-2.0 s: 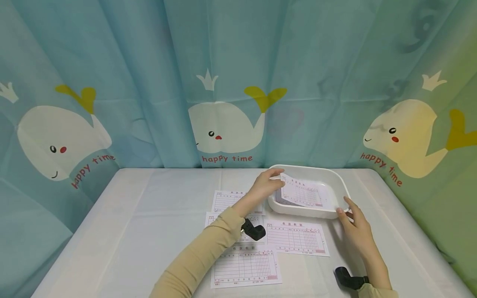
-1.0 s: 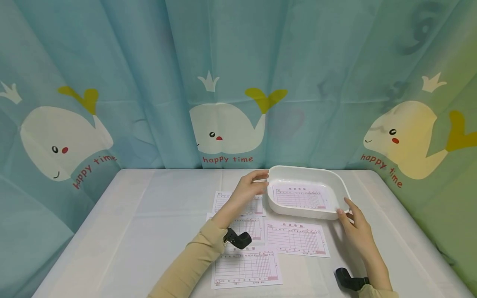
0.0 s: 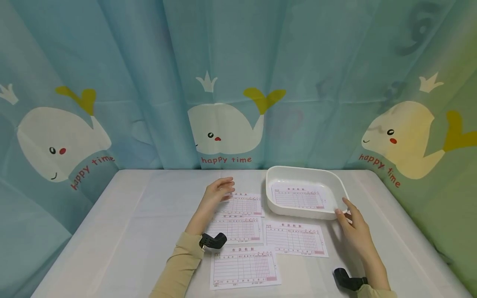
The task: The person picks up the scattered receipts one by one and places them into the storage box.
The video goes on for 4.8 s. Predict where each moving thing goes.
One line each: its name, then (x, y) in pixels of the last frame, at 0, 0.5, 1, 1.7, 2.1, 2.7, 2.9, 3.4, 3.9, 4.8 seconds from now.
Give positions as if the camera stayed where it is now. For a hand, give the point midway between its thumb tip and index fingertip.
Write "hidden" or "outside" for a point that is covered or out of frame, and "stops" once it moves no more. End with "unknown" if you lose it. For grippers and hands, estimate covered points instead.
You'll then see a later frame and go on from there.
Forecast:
left hand: (232, 183) (217, 182) (214, 185) (218, 194) (220, 197) (221, 197) (221, 198) (221, 198) (217, 194) (210, 185)

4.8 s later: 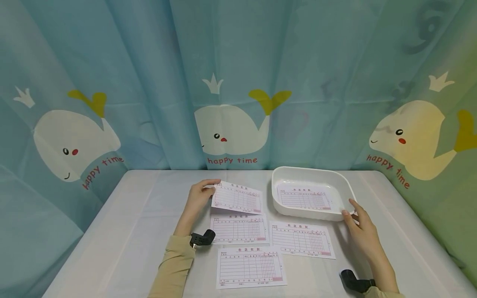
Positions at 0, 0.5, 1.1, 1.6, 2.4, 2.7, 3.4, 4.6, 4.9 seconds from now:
pink printed receipt: (237, 198) (235, 193) (241, 188) (247, 188) (280, 197) (284, 192) (302, 189) (310, 193) (309, 195)
left hand: (216, 185) (214, 181) (217, 178) (223, 179) (255, 185) (260, 181) (280, 173) (293, 177) (291, 174)

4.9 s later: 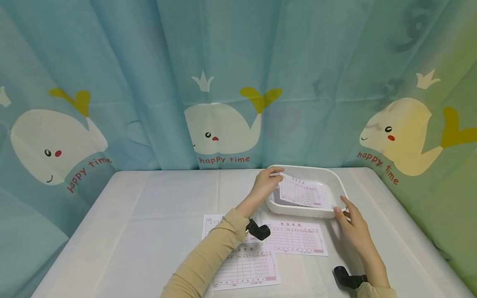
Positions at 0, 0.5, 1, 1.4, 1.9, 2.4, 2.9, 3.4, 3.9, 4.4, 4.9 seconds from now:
pink printed receipt: (213, 223) (213, 223) (213, 223) (213, 223) (213, 223) (213, 223) (213, 223) (213, 223) (232, 228) stops
left hand: (283, 173) (276, 172) (265, 181) (254, 191) (239, 204) (226, 209) (219, 216) (212, 218) (211, 224) stops

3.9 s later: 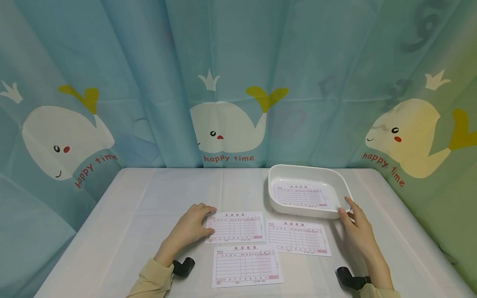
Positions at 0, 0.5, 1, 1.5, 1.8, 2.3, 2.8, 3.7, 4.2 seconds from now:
pink printed receipt: (236, 227) (235, 227) (235, 227) (235, 228) (234, 227) (232, 223) (230, 217) (228, 212) (231, 209)
left hand: (214, 222) (215, 223) (216, 223) (216, 222) (215, 218) (213, 212) (212, 208) (211, 204) (212, 199)

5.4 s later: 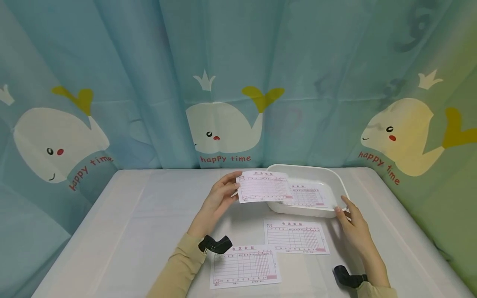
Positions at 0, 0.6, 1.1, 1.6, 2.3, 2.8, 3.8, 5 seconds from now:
pink printed receipt: (264, 186) (285, 184) (296, 186) (301, 186) (306, 191) (303, 192) (297, 196) (297, 196)
left hand: (240, 179) (262, 175) (274, 172) (283, 173) (288, 175) (287, 175) (281, 177) (253, 196)

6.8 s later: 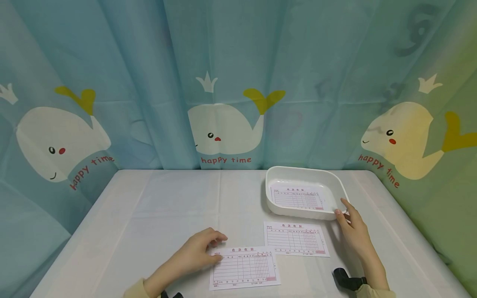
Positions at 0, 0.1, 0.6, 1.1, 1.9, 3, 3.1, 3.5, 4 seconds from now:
pink printed receipt: (244, 267) (244, 267) (245, 267) (244, 267) (245, 268) (249, 269) (249, 266) (258, 257) (269, 242)
left hand: (224, 251) (223, 253) (224, 258) (224, 258) (225, 259) (231, 250) (232, 249) (237, 240) (246, 227)

